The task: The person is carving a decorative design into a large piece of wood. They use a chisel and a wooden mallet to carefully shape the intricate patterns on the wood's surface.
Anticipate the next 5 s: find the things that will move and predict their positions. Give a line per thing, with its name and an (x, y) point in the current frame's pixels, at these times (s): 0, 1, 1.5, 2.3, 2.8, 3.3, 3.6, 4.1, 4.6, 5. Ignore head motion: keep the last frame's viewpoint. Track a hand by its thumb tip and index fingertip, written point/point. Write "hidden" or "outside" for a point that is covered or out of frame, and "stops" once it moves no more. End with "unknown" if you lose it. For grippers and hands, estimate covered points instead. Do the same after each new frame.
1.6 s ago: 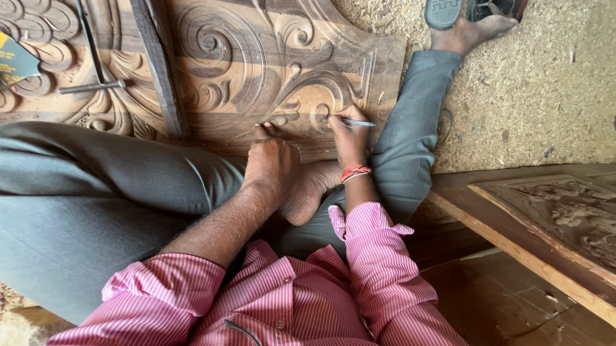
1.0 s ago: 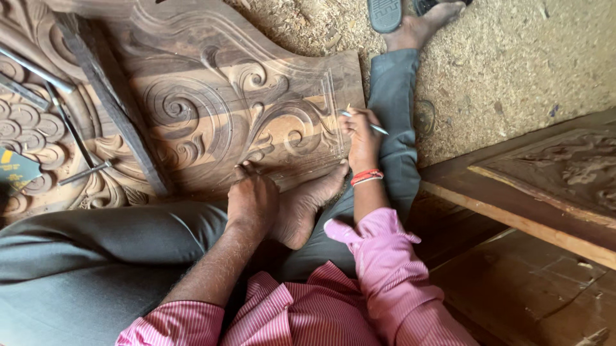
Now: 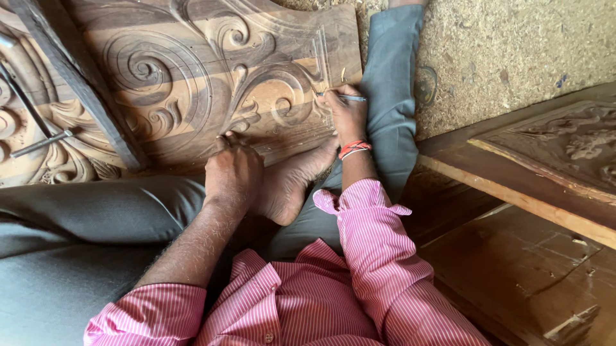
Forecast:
blue-grey ballpoint pen: (343, 97) (345, 97) (346, 102) (351, 104) (347, 103) (342, 102) (341, 105) (338, 109) (339, 111) (304, 110)
left hand: (256, 159)/(239, 149) (263, 160)/(237, 150) (263, 160)/(237, 149) (257, 161)/(239, 151) (263, 160)/(241, 154) (254, 163)/(244, 160) (253, 164)/(243, 159) (254, 163)/(243, 158) (254, 159)/(245, 150) (266, 169)/(245, 152)
right hand: (326, 90)/(326, 92) (327, 94)/(327, 95) (330, 99)/(329, 100) (336, 101)/(337, 104) (330, 104)/(331, 103) (324, 101)/(326, 99) (325, 105)/(326, 104) (323, 109)/(325, 108) (322, 113)/(323, 110) (288, 111)/(289, 107)

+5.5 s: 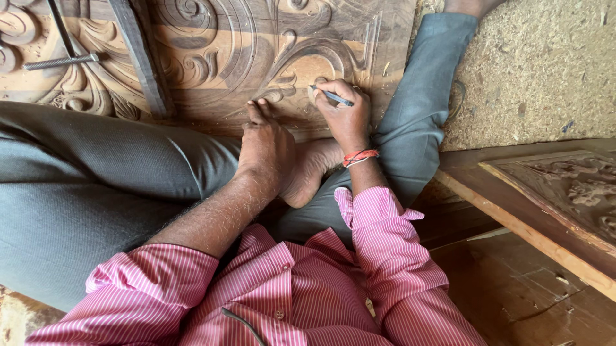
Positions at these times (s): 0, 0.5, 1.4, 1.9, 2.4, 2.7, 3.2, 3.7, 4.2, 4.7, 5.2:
blue-grey ballpoint pen: (332, 96) (334, 109) (363, 104) (335, 84) (341, 79) (348, 81) (350, 93) (321, 83) (305, 82) (307, 79) (313, 78)
right hand: (317, 92)/(320, 87) (323, 107)/(325, 102) (352, 101)/(356, 98) (322, 82)/(323, 80) (326, 79)/(329, 76) (335, 79)/(336, 78) (338, 89)/(340, 90) (303, 83)/(300, 78) (288, 81)/(285, 84) (291, 80)/(289, 80) (296, 77)/(294, 76)

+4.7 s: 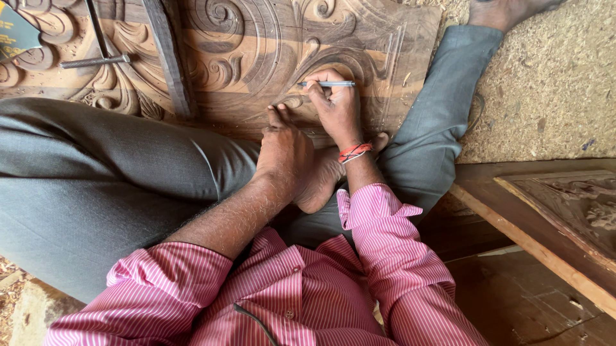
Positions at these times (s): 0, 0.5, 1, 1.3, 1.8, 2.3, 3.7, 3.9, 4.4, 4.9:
blue-grey ballpoint pen: (326, 84) (333, 83) (336, 83) (342, 81) (344, 81) (338, 89) (350, 83) (348, 88) (345, 92) (345, 94)
right hand: (311, 84)/(309, 83) (316, 81)/(314, 80) (319, 81)/(317, 81) (324, 80)/(322, 80) (327, 78)/(325, 77) (322, 87)/(320, 87) (333, 79)/(331, 80) (332, 85)/(330, 83) (328, 90)/(327, 89) (328, 91)/(326, 91)

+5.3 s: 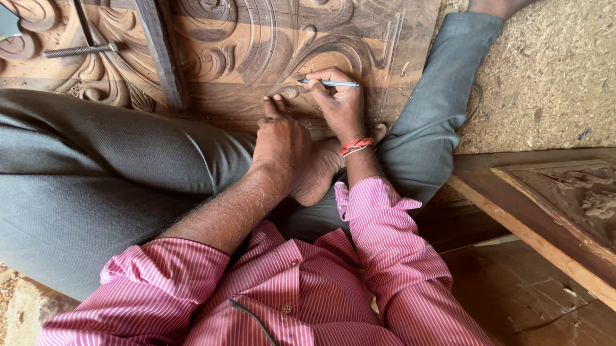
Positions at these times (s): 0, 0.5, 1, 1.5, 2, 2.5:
blue-grey ballpoint pen: (329, 83) (339, 82) (332, 88) (332, 89) (339, 69) (338, 68)
left hand: (300, 139)/(283, 120) (297, 137)/(284, 119) (297, 140)/(284, 118) (299, 138)/(286, 121) (315, 117)/(312, 110) (310, 112)/(307, 105)
right hand: (312, 84)/(309, 80) (322, 80)/(320, 79) (313, 88)/(312, 87) (317, 90)/(316, 90) (318, 63)/(313, 61) (305, 49)/(301, 44)

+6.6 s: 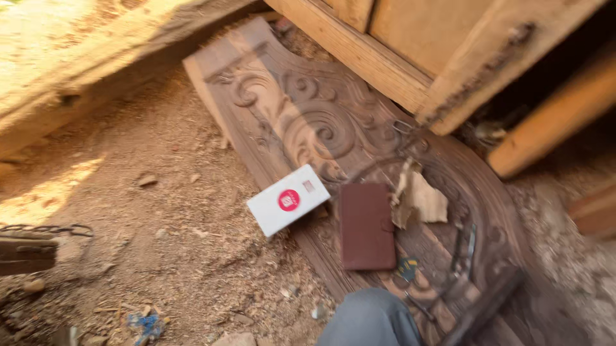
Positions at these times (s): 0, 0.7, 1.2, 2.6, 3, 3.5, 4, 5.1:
right hand: (464, 319)/(467, 319) outside outside outside outside outside outside outside

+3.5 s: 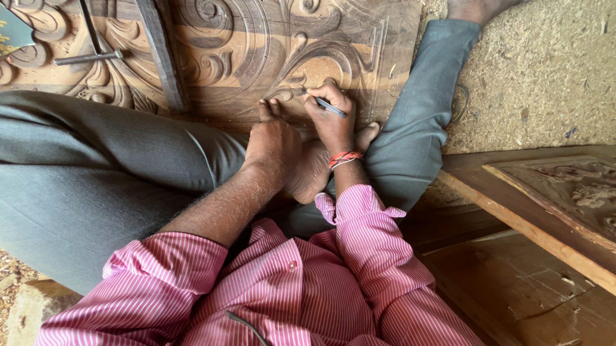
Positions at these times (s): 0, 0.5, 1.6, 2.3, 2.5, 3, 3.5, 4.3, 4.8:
blue-grey ballpoint pen: (325, 104) (317, 108) (301, 112) (302, 113) (304, 111) (309, 114) (309, 112) (310, 104) (312, 105)
left hand: (288, 143)/(279, 128) (284, 147)/(272, 131) (288, 151)/(263, 127) stops
right hand: (308, 95)/(313, 93) (300, 101)/(303, 97) (286, 107)/(286, 101) (288, 106)/(287, 100) (292, 103)/(292, 97) (298, 106)/(299, 100) (298, 105)/(297, 99) (297, 98)/(295, 90) (301, 98)/(299, 91)

